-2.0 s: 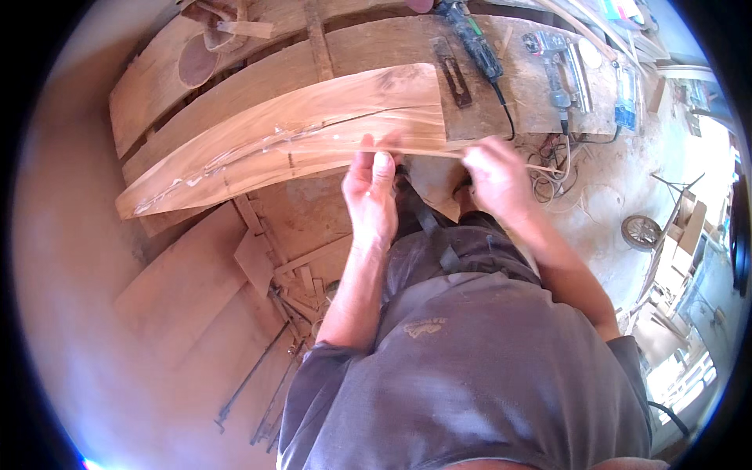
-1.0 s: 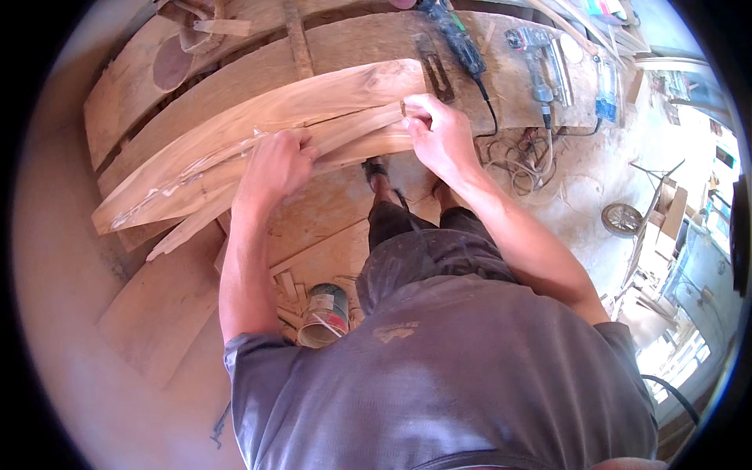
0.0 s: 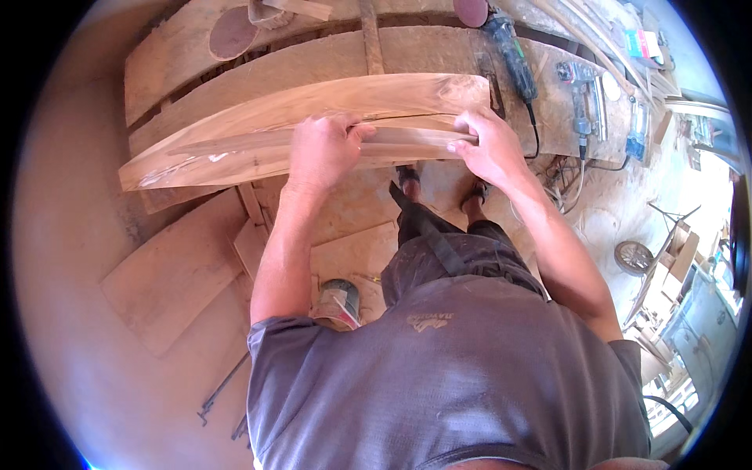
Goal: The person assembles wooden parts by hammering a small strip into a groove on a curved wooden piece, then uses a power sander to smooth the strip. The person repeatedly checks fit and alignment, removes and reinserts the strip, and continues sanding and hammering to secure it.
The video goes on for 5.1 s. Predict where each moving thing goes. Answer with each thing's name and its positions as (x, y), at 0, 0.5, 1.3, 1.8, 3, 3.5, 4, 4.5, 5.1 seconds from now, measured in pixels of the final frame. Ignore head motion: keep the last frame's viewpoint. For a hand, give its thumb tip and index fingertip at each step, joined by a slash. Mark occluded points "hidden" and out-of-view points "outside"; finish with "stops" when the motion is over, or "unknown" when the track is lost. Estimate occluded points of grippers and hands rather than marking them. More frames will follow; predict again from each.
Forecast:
long thin wooden strip: (308, 139) (328, 134) (407, 140) (453, 65) outside stops
short flat wooden strip: hidden hidden (568, 203) (574, 187) (607, 100) (604, 93) (589, 90) (607, 89) (591, 100)
left hand: (368, 124)/(359, 124) (381, 126)/(372, 133) (534, 177)/(521, 170) (571, 137)/(563, 128) (610, 76)/(595, 81) (606, 67)/(598, 82) (593, 72)/(580, 74) (611, 66)/(591, 73) (578, 118)/(578, 130)
right hand: (454, 143)/(463, 128) (479, 160)/(486, 163) (544, 186)/(542, 184) (570, 149)/(566, 147) (605, 85)/(599, 88) (601, 88)/(598, 100) (586, 85)/(584, 98) (610, 97)/(606, 108) (597, 95)/(589, 85)

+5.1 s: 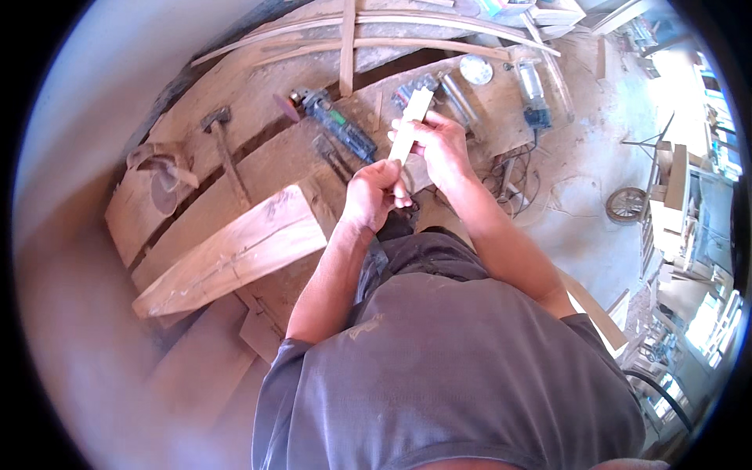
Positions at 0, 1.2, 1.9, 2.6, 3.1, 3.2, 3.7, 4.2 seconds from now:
short flat wooden strip: (407, 132) (279, 236) (279, 228) (274, 213) (206, 261) (213, 268) (221, 307) (214, 295)
left hand: (395, 163)/(407, 170) (264, 247)/(261, 246) (254, 250)/(251, 242) (250, 235)/(251, 233) (203, 283)/(206, 290) (210, 293)/(213, 298) (222, 325)/(225, 322) (218, 314)/(221, 313)
right hand: (409, 123)/(403, 115) (365, 151)/(373, 136) (353, 147)/(362, 122) (406, 320)/(408, 319) (425, 281)/(431, 267) (427, 268)/(438, 250) (405, 254)/(420, 227) (389, 267)/(410, 244)

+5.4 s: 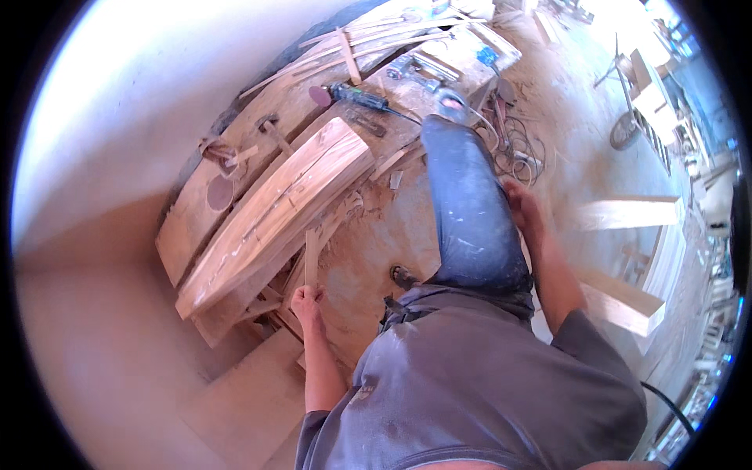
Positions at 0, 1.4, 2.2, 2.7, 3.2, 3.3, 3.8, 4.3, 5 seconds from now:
short flat wooden strip: (311, 263) (318, 171) (306, 167) (306, 167) (306, 167) (306, 167) (306, 167) (318, 162) (316, 173)
angle grinder with orange sanding disc: (357, 96) (357, 96) (355, 95) (371, 134) (367, 158) (362, 156) (384, 145) (389, 146) (354, 161)
left hand: (303, 292)/(308, 293) (302, 192)/(297, 190) (356, 130)/(358, 133) (380, 144)/(387, 143) (364, 153)/(389, 162) (359, 148)/(384, 160) (319, 187)/(307, 181) (318, 188)/(312, 187) (320, 191)/(323, 200)
right hand: (500, 191)/(491, 183) (401, 131)/(397, 127) (376, 108)/(370, 113) (396, 174)/(399, 158) (379, 190)/(376, 186) (377, 187)/(375, 183) (397, 184)/(391, 168) (404, 184)/(399, 173) (374, 191)/(371, 177)

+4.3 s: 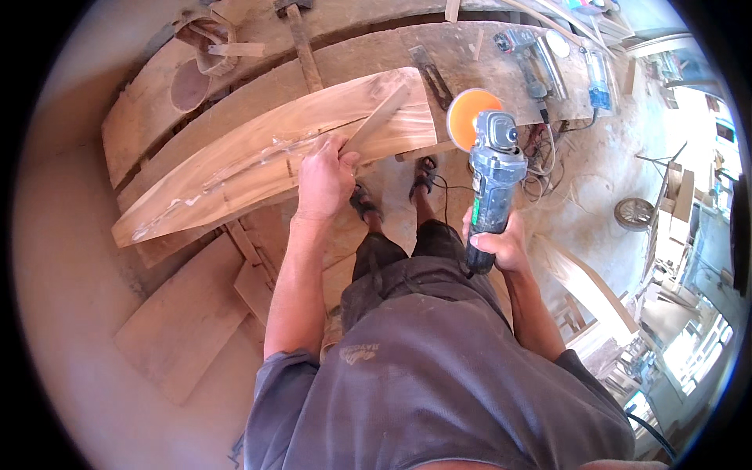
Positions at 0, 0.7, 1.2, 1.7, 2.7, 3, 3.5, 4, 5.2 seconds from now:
short flat wooden strip: (375, 121) (363, 136) (359, 146) (363, 139) (372, 130) (367, 138) (366, 137) (363, 139) (356, 143)
angle grinder with orange sanding disc: (495, 188) (438, 174) (427, 174) (435, 165) (453, 153) (426, 170) (435, 172) (427, 174) (512, 189)
left hand: (354, 154)/(345, 146) (353, 158)/(352, 172) (347, 158)/(344, 157) (348, 158)/(345, 160) (347, 159)/(341, 165) (347, 159)/(342, 165) (345, 157)/(341, 165) (345, 156)/(342, 160) (372, 166)/(349, 143)
right hand: (476, 240)/(473, 209) (438, 227)/(438, 191) (433, 226)/(431, 193) (438, 216)/(435, 186) (444, 208)/(442, 182) (432, 220)/(431, 194) (437, 221)/(434, 189) (432, 222)/(433, 196) (500, 224)/(493, 214)

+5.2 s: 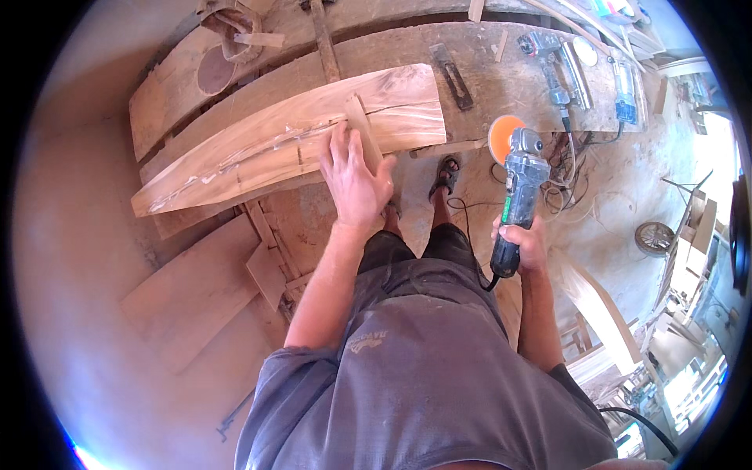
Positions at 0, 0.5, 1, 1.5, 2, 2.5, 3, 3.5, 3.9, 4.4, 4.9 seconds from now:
short flat wooden strip: (364, 135) (393, 134) (400, 135) (396, 135) (397, 135) (401, 130) (394, 138) (395, 137) (392, 140) (388, 122) (364, 158)
angle grinder with orange sanding disc: (522, 195) (513, 189) (471, 182) (462, 179) (469, 172) (482, 159) (449, 187) (442, 193) (460, 178) (502, 156) (515, 180)
left hand: (381, 159)/(359, 135) (376, 165)/(381, 178) (377, 151)/(376, 166) (376, 151)/(376, 165) (376, 151)/(374, 168) (376, 150)/(374, 168) (372, 159)/(375, 174) (371, 158)/(373, 173) (374, 160)/(377, 173) (371, 158)/(382, 168) (357, 130)/(351, 121)
right hand: (506, 230)/(501, 219) (498, 230)/(498, 212) (465, 230)/(466, 202) (459, 227)/(462, 201) (460, 219)/(463, 197) (473, 207)/(474, 186) (451, 236)/(451, 208) (448, 242)/(448, 211) (458, 230)/(458, 202) (488, 201)/(492, 178) (497, 222)/(498, 202)

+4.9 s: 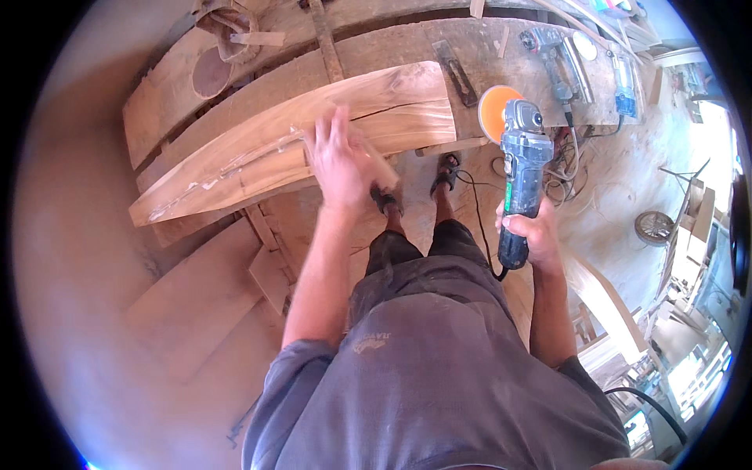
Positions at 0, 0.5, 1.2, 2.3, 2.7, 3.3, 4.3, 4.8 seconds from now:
short flat wooden strip: (371, 159) (343, 152) (381, 126) (384, 137) (394, 130) (554, 229) (413, 177) (376, 190)
angle grinder with orange sanding disc: (524, 176) (512, 178) (504, 170) (438, 186) (502, 159) (520, 175) (488, 60) (449, 19)
left hand: (364, 130)/(357, 121) (326, 123)/(319, 114) (351, 150)/(352, 160) (363, 162)/(371, 159) (363, 164)/(370, 163) (495, 221)/(497, 214) (393, 210)/(402, 213) (371, 228)/(381, 225)
right hand: (509, 219)/(508, 199) (500, 224)/(500, 203) (491, 221)/(492, 197) (443, 236)/(443, 206) (488, 206)/(489, 185) (505, 216)/(496, 186) (493, 102)/(498, 66) (474, 40)/(448, 10)

